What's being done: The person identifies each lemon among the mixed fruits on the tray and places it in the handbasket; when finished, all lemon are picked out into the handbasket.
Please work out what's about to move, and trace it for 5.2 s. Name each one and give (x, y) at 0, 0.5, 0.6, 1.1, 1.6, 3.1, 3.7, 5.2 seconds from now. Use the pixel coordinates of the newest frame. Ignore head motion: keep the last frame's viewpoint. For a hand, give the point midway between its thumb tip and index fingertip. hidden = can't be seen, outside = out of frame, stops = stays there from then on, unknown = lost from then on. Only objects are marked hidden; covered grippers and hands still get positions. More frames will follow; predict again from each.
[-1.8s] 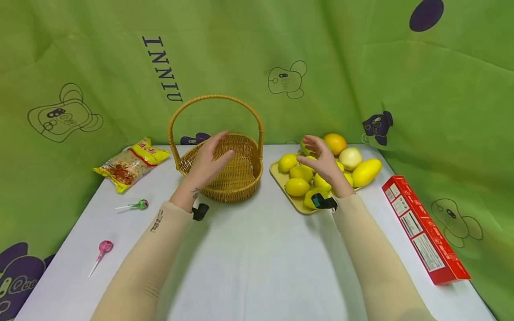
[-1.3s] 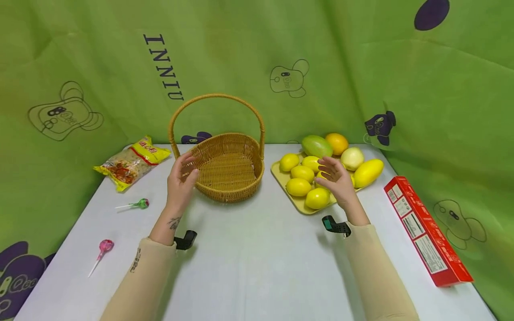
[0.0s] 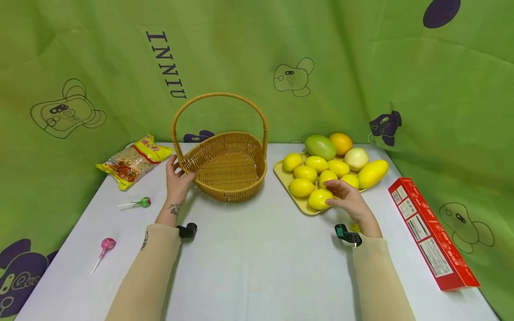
yellow lemon: (320, 199) (319, 200) (319, 200) (316, 202) (319, 200) (236, 182) stops
left hand: (182, 163) (182, 169) (182, 169) (174, 152) (173, 142) stops
right hand: (326, 193) (319, 196) (318, 197) (314, 200) (315, 198) (229, 164) (296, 173) (300, 181)

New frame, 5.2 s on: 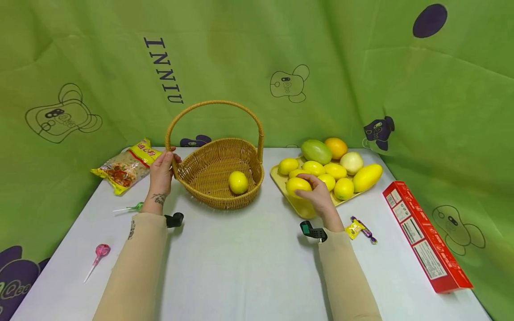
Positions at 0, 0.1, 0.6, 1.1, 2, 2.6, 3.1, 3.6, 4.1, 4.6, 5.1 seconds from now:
yellow lemon: (299, 186) (292, 185) (232, 173) (225, 191) stops
yellow lemon: (344, 188) (344, 188) (344, 188) (344, 188) (344, 187) (344, 186) (344, 185) (340, 172) (282, 164) (219, 177) (214, 179)
right hand: (296, 184) (290, 181) (229, 169) (226, 162) (338, 167) (349, 180) (347, 184) (342, 169) (281, 161) (215, 173) (246, 159)

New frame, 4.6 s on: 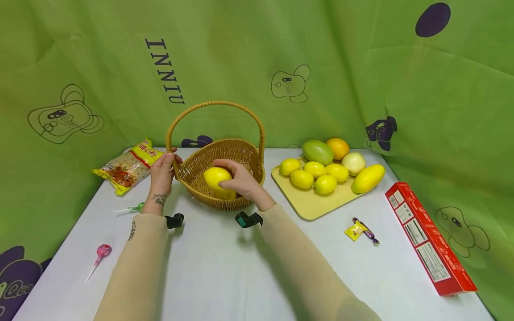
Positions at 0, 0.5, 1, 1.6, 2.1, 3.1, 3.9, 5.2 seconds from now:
yellow lemon: (218, 178) (202, 178) stops
yellow lemon: (325, 184) (325, 184) (326, 184) (326, 183) (326, 183) (259, 174) (220, 159) (220, 159)
yellow lemon: (302, 179) (302, 179) (302, 179) (302, 179) (302, 179) (302, 179) (302, 179) (294, 189)
right hand: (216, 173) (247, 159) (319, 162) (328, 174) (326, 177) (257, 169) (246, 155) (293, 183)

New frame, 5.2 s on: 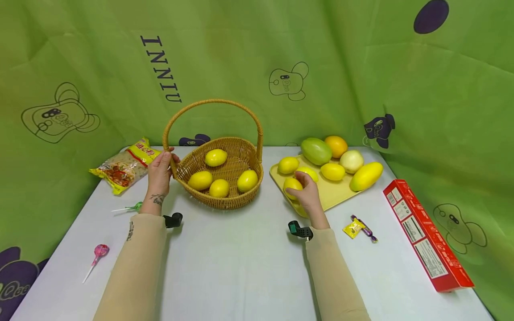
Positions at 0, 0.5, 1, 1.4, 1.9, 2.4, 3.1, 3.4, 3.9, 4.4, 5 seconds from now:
yellow lemon: (292, 188) (295, 187) (268, 174) (237, 177) (224, 191) stops
yellow lemon: (307, 175) (307, 175) (307, 175) (307, 175) (307, 175) (307, 175) (307, 175) (303, 180) (304, 179) (282, 170) (238, 171)
right hand: (291, 181) (292, 183) (264, 170) (232, 176) (235, 174) (274, 162) (308, 170) (305, 174) (303, 175) (281, 165) (235, 166)

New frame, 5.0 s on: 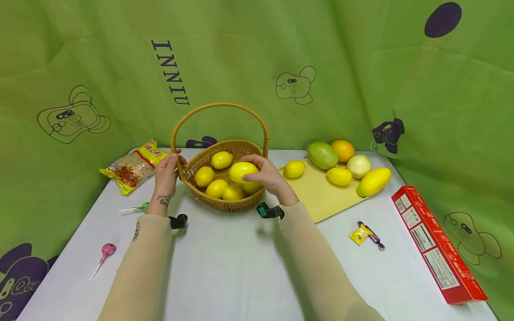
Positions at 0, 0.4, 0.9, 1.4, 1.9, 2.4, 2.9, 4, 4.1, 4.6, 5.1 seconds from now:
yellow lemon: (243, 173) (250, 190) stops
yellow lemon: (339, 176) (339, 176) (339, 176) (339, 176) (337, 177) (331, 177) (297, 163) (237, 187) stops
right hand: (241, 169) (252, 167) (308, 159) (338, 158) (337, 170) (328, 171) (293, 159) (248, 163) (256, 160) (289, 153) (295, 162)

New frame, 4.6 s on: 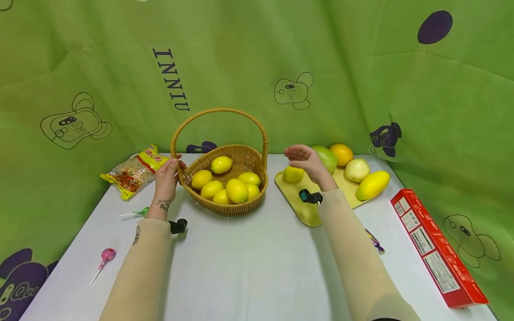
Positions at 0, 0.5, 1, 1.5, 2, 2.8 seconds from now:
yellow lemon: (293, 174) (293, 174) (289, 174) (293, 169) (256, 180) (226, 177)
right hand: (288, 157) (293, 166) (289, 172) (292, 166) (255, 176) (239, 162)

